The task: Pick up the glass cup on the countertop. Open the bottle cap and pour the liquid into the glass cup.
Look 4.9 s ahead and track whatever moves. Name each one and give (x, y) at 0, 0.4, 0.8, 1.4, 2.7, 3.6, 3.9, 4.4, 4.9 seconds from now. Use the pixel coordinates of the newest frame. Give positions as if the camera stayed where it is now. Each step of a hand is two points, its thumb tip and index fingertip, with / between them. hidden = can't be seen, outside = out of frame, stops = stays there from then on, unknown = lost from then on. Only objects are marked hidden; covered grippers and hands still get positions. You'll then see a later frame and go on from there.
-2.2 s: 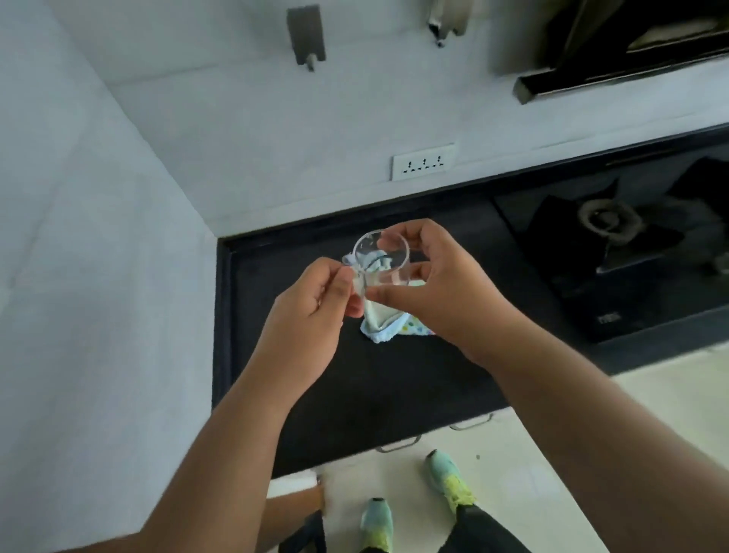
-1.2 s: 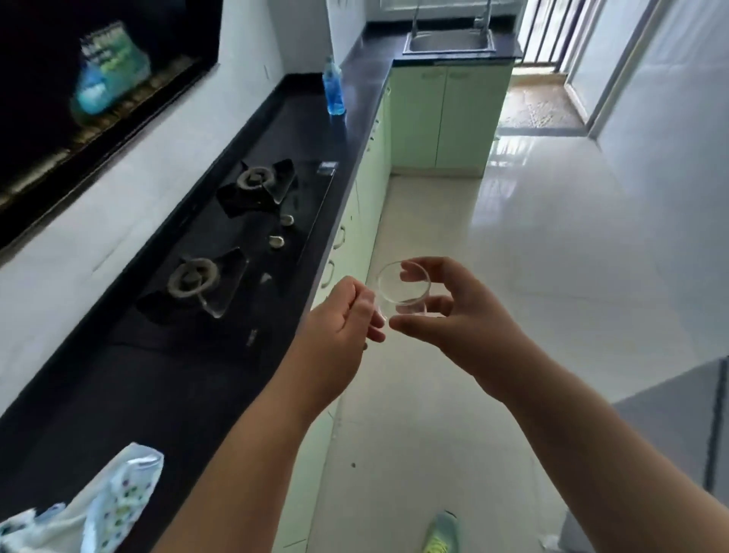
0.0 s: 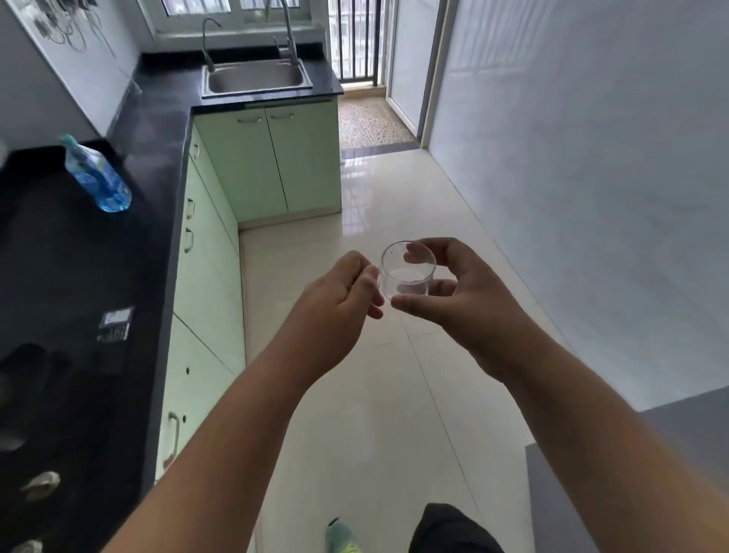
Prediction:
clear glass cup with handle: (407, 271) (363, 171) (310, 99) (229, 60) (62, 143) (89, 200) (95, 204) (89, 184) (89, 184)
blue plastic drink bottle: (98, 178) (98, 178) (98, 178) (98, 178) (98, 178) (108, 163) (109, 164) (70, 116) outside
teal bottle cap: (67, 141) (67, 141) (67, 141) (67, 141) (67, 141) (80, 129) (81, 131) (27, 72) hidden
left hand: (368, 267)/(375, 289) (338, 168)/(345, 186) (291, 96)/(299, 112) (213, 62)/(222, 73) (62, 148)/(79, 150) (94, 204)/(104, 201) (102, 207)/(110, 207) (82, 118)/(37, 126) outside
right hand: (394, 298)/(408, 247) (358, 188)/(362, 154) (311, 114)/(306, 86) (230, 71)/(222, 48) (65, 134)/(51, 136) (81, 134)/(80, 127) (80, 136)/(80, 128) (25, 81)/(29, 75) outside

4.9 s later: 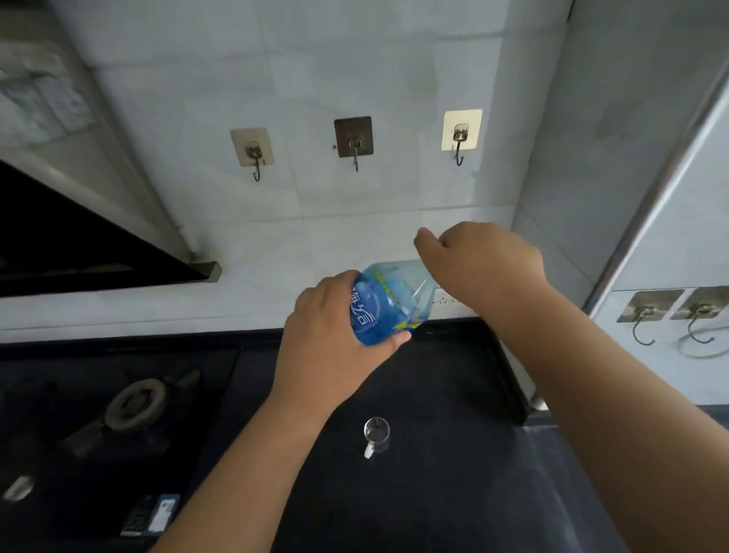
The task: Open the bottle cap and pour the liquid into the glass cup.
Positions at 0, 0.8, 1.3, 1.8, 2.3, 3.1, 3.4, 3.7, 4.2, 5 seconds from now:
clear glass cup with handle: (377, 434) (377, 434) (377, 434) (377, 434) (377, 434) (377, 434) (377, 434) (377, 434) (377, 432) (396, 347)
blue plastic drink bottle: (382, 306) (357, 363) (347, 363) (351, 371) (374, 386) (431, 447) (435, 458) (440, 459) (440, 457) (474, 353)
teal bottle cap: hidden hidden (418, 283) (417, 311) (435, 313) (474, 441) (448, 435) stops
left hand: (409, 333)/(366, 282) (379, 390)/(382, 323) (359, 380)/(365, 329) (374, 391)/(366, 336) (397, 402)/(385, 350) (440, 468)/(427, 421) (444, 478)/(432, 431) (439, 479)/(435, 434) (369, 454)/(360, 447) (380, 348)/(385, 378)
right hand: (432, 228)/(458, 270) (408, 262)/(438, 292) (398, 284)/(414, 291) (406, 324)/(392, 321) (447, 336)/(447, 315) (472, 441)/(471, 422) (488, 458)/(476, 435) (456, 480)/(444, 420) (431, 481)/(450, 430) (458, 370)/(487, 319)

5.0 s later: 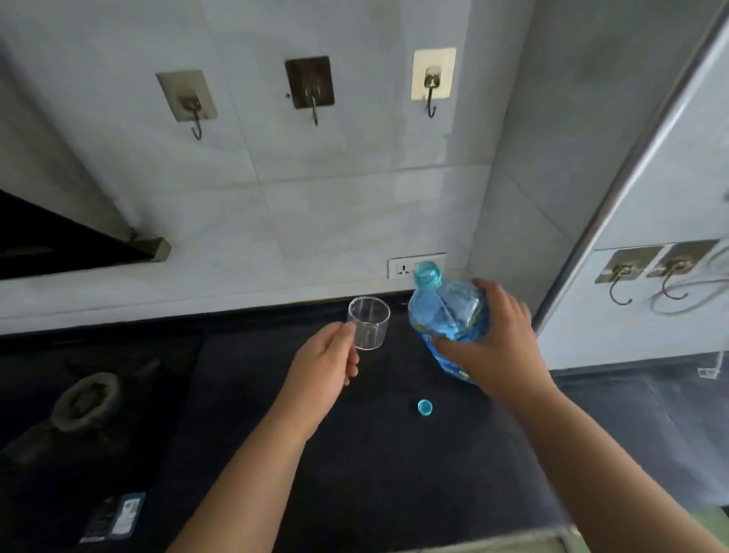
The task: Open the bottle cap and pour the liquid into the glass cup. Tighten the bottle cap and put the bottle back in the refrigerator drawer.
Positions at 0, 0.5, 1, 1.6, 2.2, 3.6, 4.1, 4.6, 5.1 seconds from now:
clear glass cup with handle: (368, 323) (356, 254) (352, 281) (341, 281) (328, 281) (332, 387) (343, 401) (339, 404) (338, 408)
blue plastic drink bottle: (451, 323) (501, 193) (505, 196) (492, 193) (489, 185) (392, 428) stops
teal bottle cap: (425, 407) (425, 407) (425, 407) (425, 407) (425, 407) (425, 407) (425, 407) (431, 399) (439, 389)
left hand: (350, 324)/(357, 357) (313, 259)/(323, 322) (308, 277)/(309, 336) (296, 277)/(300, 331) (288, 281)/(292, 331) (323, 402)/(334, 416) (332, 416)/(343, 425) (328, 417)/(327, 421) (386, 459)/(378, 389)
right hand: (435, 343)/(465, 287) (476, 236)/(471, 136) (469, 242)/(453, 160) (454, 238)/(431, 164) (448, 223)/(424, 158) (392, 446)/(404, 393) (443, 442)/(426, 395) (421, 424)/(416, 407) (432, 396)/(435, 386)

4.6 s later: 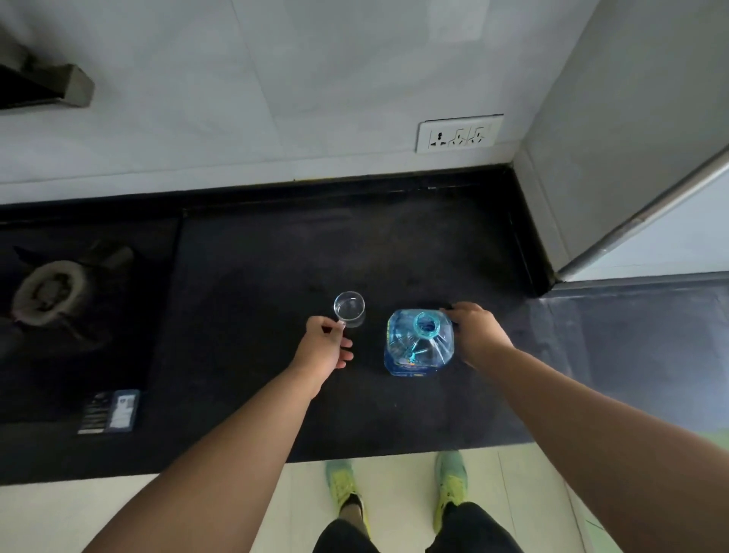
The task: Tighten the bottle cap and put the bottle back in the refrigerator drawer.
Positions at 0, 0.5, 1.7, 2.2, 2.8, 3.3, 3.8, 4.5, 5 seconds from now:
blue plastic drink bottle: (418, 342) (415, 341) (384, 232) (384, 234) (401, 239) (392, 243) (379, 233) (316, 232) (171, 425)
teal bottle cap: (467, 311) (480, 303) (499, 156) (500, 143) hidden hidden (491, 151) (184, 19) outside
left hand: (337, 322)/(336, 327) (410, 382)/(403, 300) (408, 282)/(392, 126) (407, 278)/(387, 133) (430, 299)/(426, 152) (411, 300)/(414, 164) (391, 297)/(386, 148) (282, 281)/(225, 145) outside
right hand: (443, 332)/(437, 313) (468, 310)/(474, 298) (502, 178)/(471, 134) (470, 143)/(497, 139) (523, 95)/(539, 183) (475, 116)/(506, 180) (445, 106)/(512, 180) (370, 222)/(336, 199) (327, 534)/(225, 457)

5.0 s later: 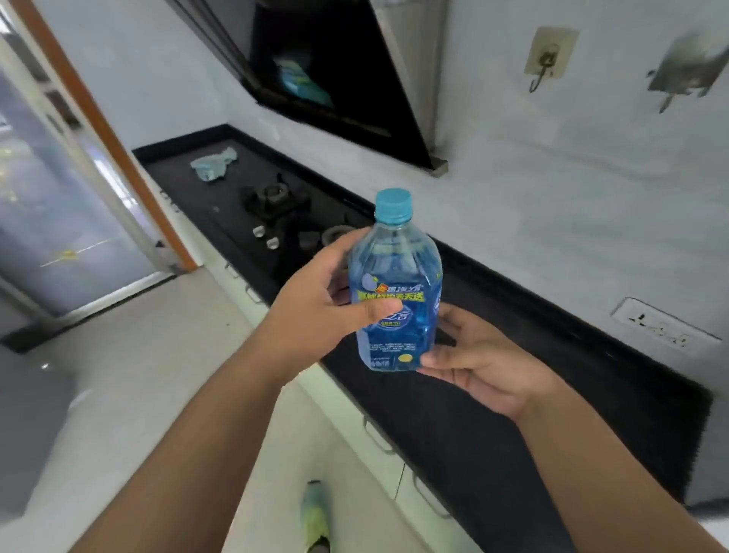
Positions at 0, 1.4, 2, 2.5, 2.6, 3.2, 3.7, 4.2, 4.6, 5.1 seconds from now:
blue plastic drink bottle: (394, 294) outside outside outside outside outside outside outside outside outside
teal bottle cap: (393, 205) outside outside outside outside outside outside outside outside outside
left hand: (393, 312)/(382, 243) outside outside outside outside outside outside outside outside outside
right hand: (423, 363)/(410, 312) outside outside outside outside outside outside outside outside outside

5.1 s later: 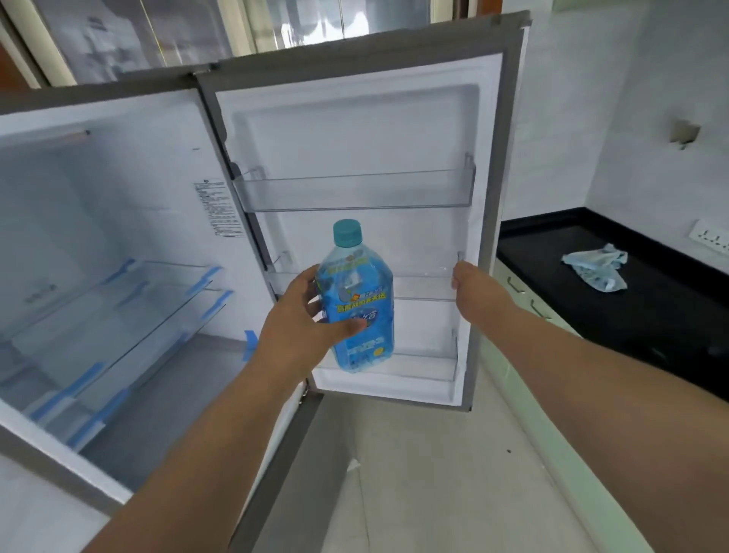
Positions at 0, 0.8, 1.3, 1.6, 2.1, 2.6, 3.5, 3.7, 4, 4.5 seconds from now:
blue plastic drink bottle: (357, 304) (234, 351) (201, 386) (176, 384) (171, 388) (174, 391) (187, 376) (190, 382) (190, 383) (243, 424)
teal bottle cap: (347, 233) (217, 314) (181, 363) (154, 372) (144, 378) (147, 376) (160, 365) (154, 374) (141, 394) (205, 473)
grey upper refrigerator door: (364, 228) (293, 321) stops
clear refrigerator drawer: (222, 439) (222, 439) (222, 439) (222, 439) (238, 425) (247, 423) (229, 383) stops
left hand: (366, 325)/(335, 273) (244, 376)/(209, 334) (208, 393)/(167, 365) (195, 399)/(150, 382) (191, 404)/(147, 388) (193, 406)/(147, 390) (206, 391)/(162, 375) (206, 388)/(162, 379) (207, 389)/(149, 385) (206, 469)/(209, 458)
right hand: (466, 290)/(457, 284) (285, 398)/(264, 354) (237, 410)/(218, 388) (256, 404)/(248, 412) (272, 414)/(261, 441) (287, 420)/(264, 438) (263, 410)/(265, 414) (228, 386)/(218, 374) (224, 390)/(204, 366) (269, 413)/(244, 394)

